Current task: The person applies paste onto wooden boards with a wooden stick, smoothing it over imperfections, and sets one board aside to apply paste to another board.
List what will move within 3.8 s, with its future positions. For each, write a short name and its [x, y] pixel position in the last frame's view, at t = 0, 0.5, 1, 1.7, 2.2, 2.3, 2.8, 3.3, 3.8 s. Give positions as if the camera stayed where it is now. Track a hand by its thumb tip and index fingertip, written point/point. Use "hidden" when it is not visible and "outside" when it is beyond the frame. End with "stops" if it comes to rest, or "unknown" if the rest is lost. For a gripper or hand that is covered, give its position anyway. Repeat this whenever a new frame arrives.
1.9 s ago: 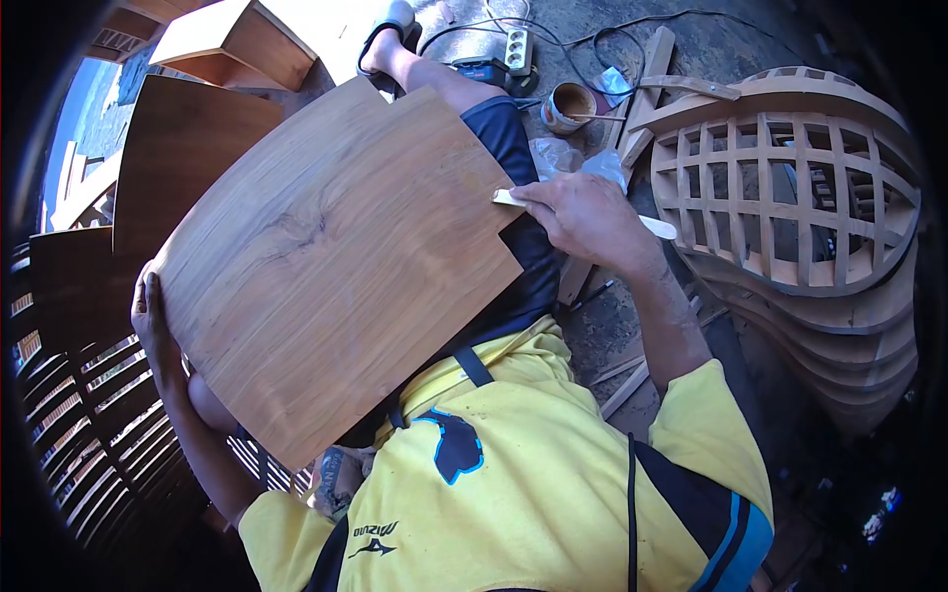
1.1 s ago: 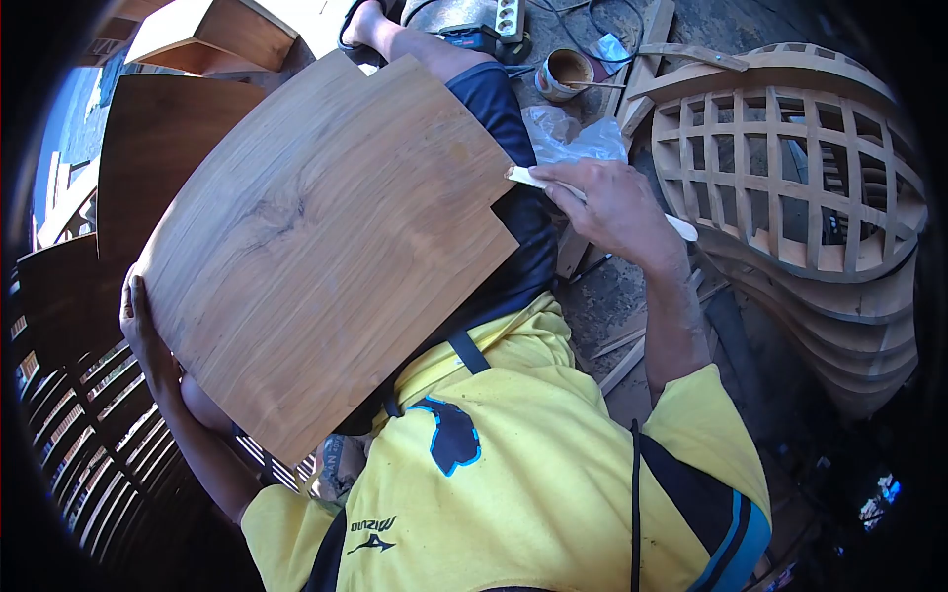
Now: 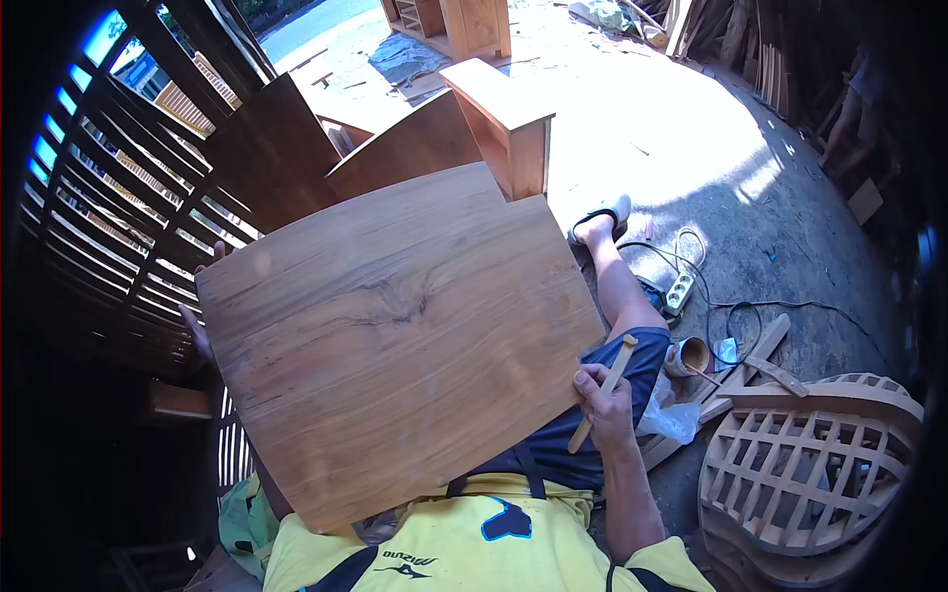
notched wooden board with dark central knot: [397, 337] [374, 378] [304, 247] [270, 310] [263, 313] [264, 309] [258, 301] [256, 282] [256, 282]
notched wooden board with small knots: [412, 145] [412, 145] [412, 145] [412, 145] [412, 145] [412, 145] [412, 145] [412, 145] [425, 188]
flat wooden paste stick: [603, 392] [565, 369] [563, 316] [616, 341] [602, 328] [594, 326] [586, 326] [607, 329] [585, 341]
left hand: [179, 306]/[207, 257] [164, 304]/[203, 295] [117, 235]/[116, 248] [150, 324]/[159, 318] [164, 339]/[171, 336] [166, 337]/[173, 337] [172, 310]/[175, 328] [215, 257]/[198, 259] [396, 150]/[391, 120]
right hand: [580, 371]/[572, 373] [547, 337]/[548, 359] [544, 282]/[533, 294] [607, 290]/[596, 300] [589, 280]/[583, 291] [580, 282]/[576, 292] [569, 280]/[563, 294] [600, 291]/[590, 300] [576, 311]/[562, 318]

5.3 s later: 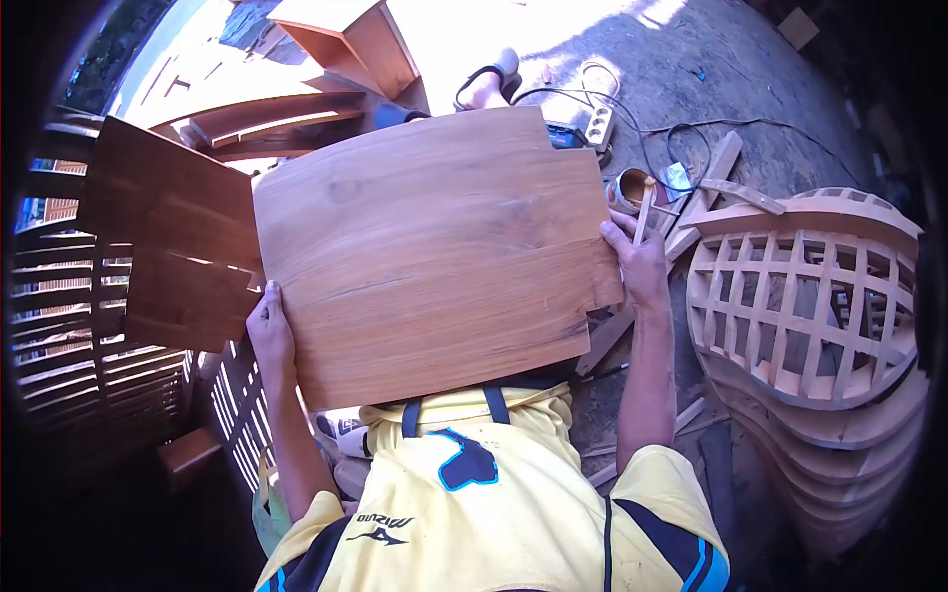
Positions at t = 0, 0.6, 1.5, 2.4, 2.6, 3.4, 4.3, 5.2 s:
notched wooden board with small knots: [432, 255] [454, 263] stops
flat wooden paste stick: [640, 229] [635, 236] [573, 256] [567, 297] [582, 298] [603, 289] [629, 298] [557, 303]
left hand: [271, 284]/[290, 290] [474, 185]/[466, 136] [358, 150]/[342, 177] stops
right hand: [606, 223]/[601, 216] [634, 245]/[640, 216] [563, 253]/[554, 227] [560, 298]/[556, 264] [575, 302]/[567, 270] [590, 290]/[592, 260] [617, 289]/[617, 263] [544, 304]/[542, 273]

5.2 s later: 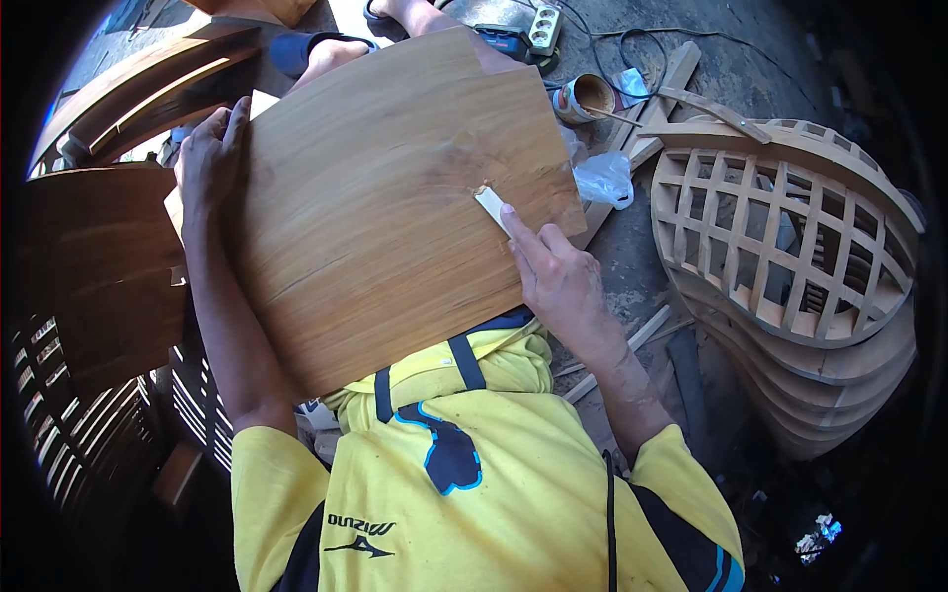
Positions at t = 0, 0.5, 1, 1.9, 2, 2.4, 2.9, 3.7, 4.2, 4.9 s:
notched wooden board with small knots: [385, 204] [384, 207] [386, 205] [374, 204] [374, 208] [362, 221] [342, 226] [348, 217] [361, 215] [369, 216]
flat wooden paste stick: [533, 249] [511, 265] [603, 205] [575, 267] [556, 258] [543, 245] [403, 272] [432, 263] [423, 273] [409, 296]
left hand: [247, 103]/[235, 131] [248, 102]/[234, 136] [243, 103]/[234, 135] [178, 260]/[167, 245] [185, 266]/[178, 245] [189, 273]/[184, 245] [211, 301]/[211, 278] stops
right hand: [518, 251]/[510, 213] [493, 266]/[488, 223] [573, 214]/[538, 179] [585, 262]/[564, 241] [557, 262]/[544, 227] [530, 247]/[516, 219] [406, 267]/[382, 251] [424, 275]/[373, 247] [418, 286]/[365, 254] [396, 303]/[373, 262]

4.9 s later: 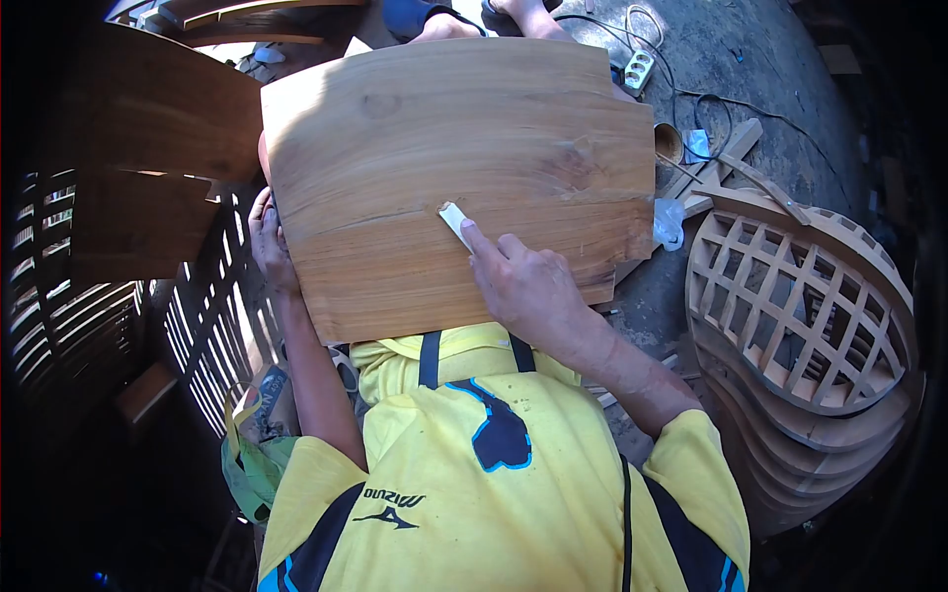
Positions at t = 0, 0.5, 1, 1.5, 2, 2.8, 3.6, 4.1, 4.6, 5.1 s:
notched wooden board with small knots: [456, 185] [455, 183] [454, 182] [456, 180] [426, 182] [395, 212] [391, 206] [364, 205] [385, 204] [437, 193]
flat wooden paste stick: [496, 266] [511, 267] [559, 225] [539, 233] [529, 186] [320, 123] [327, 81] [360, 73] [338, 89] [353, 94]
left hand: [266, 211]/[272, 189] [266, 212]/[272, 191] [268, 211]/[270, 189] [266, 213]/[268, 192] [271, 210]/[270, 191] [271, 215]/[264, 180] [271, 203]/[251, 174] [286, 189]/[265, 145] [269, 193]/[245, 167] [276, 191]/[253, 162]
right hand: [480, 270]/[471, 224] [504, 265]/[496, 226] [521, 232]/[500, 201] [502, 241]/[471, 208] [527, 189]/[503, 148] [295, 136]/[284, 120] [286, 111]/[275, 114] [310, 96]/[300, 92] [292, 117]/[272, 124] [303, 123]/[312, 124]

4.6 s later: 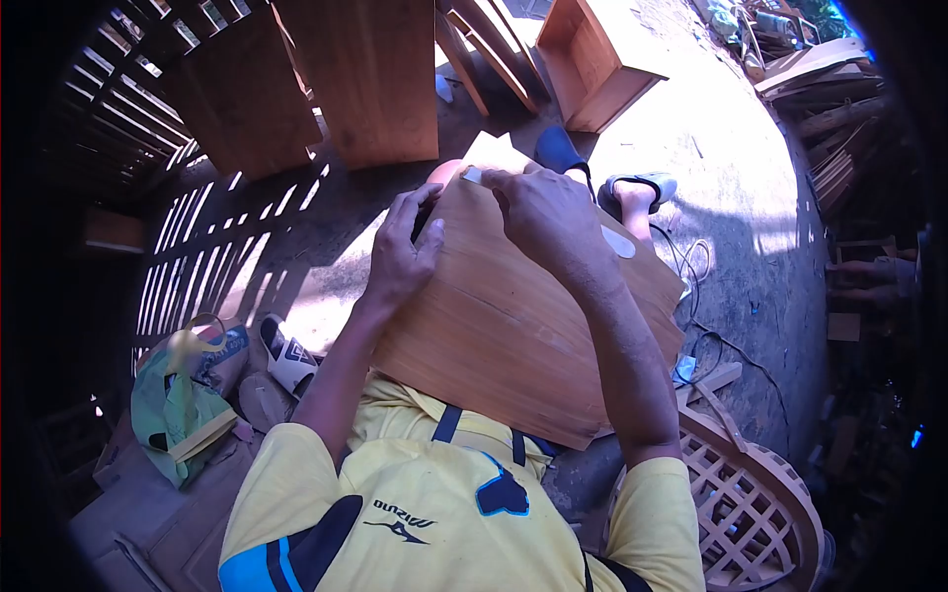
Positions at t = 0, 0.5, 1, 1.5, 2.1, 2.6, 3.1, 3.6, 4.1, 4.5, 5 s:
notched wooden board with small knots: [515, 303] [539, 317] [547, 311] [532, 310] [520, 310] [547, 292] [538, 279] [535, 275] [541, 271] [538, 273] [557, 286]
flat wooden paste stick: [548, 207] [547, 215] [662, 387] [646, 402] [669, 392] [697, 354] [635, 357] [472, 357] [473, 357] [480, 361] [627, 392]
left hand: [439, 222]/[436, 186] [435, 222]/[438, 186] [450, 213]/[452, 178] [399, 238]/[398, 209] [393, 231]/[399, 235] [428, 210]/[423, 212] [457, 187]/[444, 184] [461, 194]/[446, 186] [466, 192]/[447, 185] [464, 194]/[447, 187] [458, 189]/[447, 189]
right hand: [507, 194]/[483, 180] [507, 204]/[505, 207] [659, 379]/[667, 362] [639, 407]/[652, 382] [655, 377]/[649, 386] [684, 344]/[679, 338] [617, 363]/[633, 327] [452, 365]/[426, 333] [448, 358]/[430, 322] [461, 364]/[439, 326] [620, 390]/[631, 363]

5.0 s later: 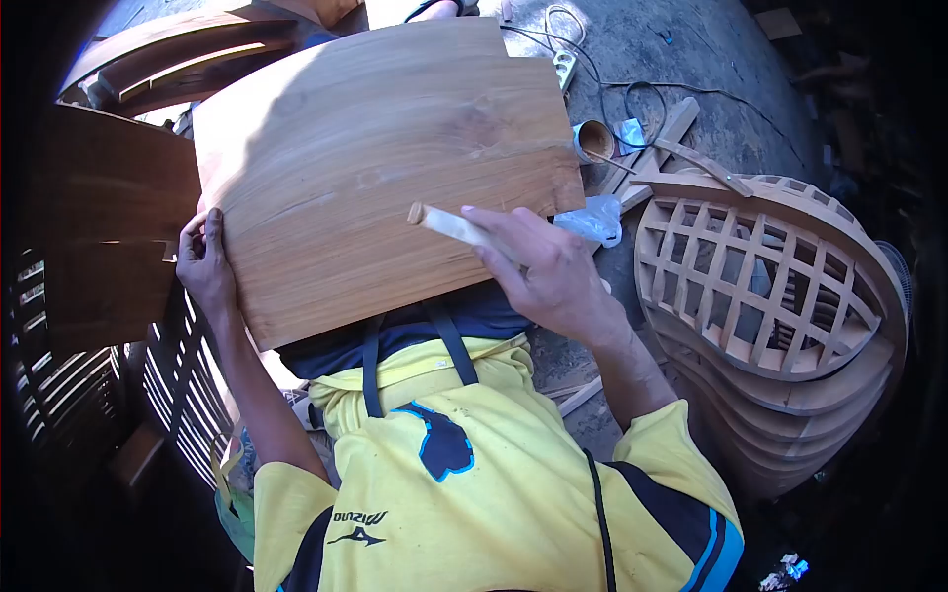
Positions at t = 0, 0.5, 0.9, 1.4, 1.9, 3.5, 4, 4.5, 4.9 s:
notched wooden board with small knots: [382, 178] [407, 169] [411, 167] [414, 96] [458, 184] [289, 94] [269, 259] [375, 159] [385, 211]
flat wooden paste stick: [496, 246] [569, 239] [633, 193] [642, 148] hidden hidden hidden hidden [661, 189]
left hand: [213, 211]/[214, 215] [226, 179]/[212, 181] [207, 156]/[179, 154] [136, 145]/[156, 129] [74, 218]/[72, 190] [138, 281]/[125, 222] [162, 317]/[140, 247] [134, 261]/[123, 215] [108, 237]/[127, 209]
right hand: [486, 250]/[472, 209] [575, 253]/[565, 222] [613, 176]/[606, 175] [628, 110]/[604, 122] [695, 152]/[688, 134] [704, 98]/[700, 69] [594, 105]/[593, 100] [608, 132]/[601, 129] [662, 197]/[660, 188]

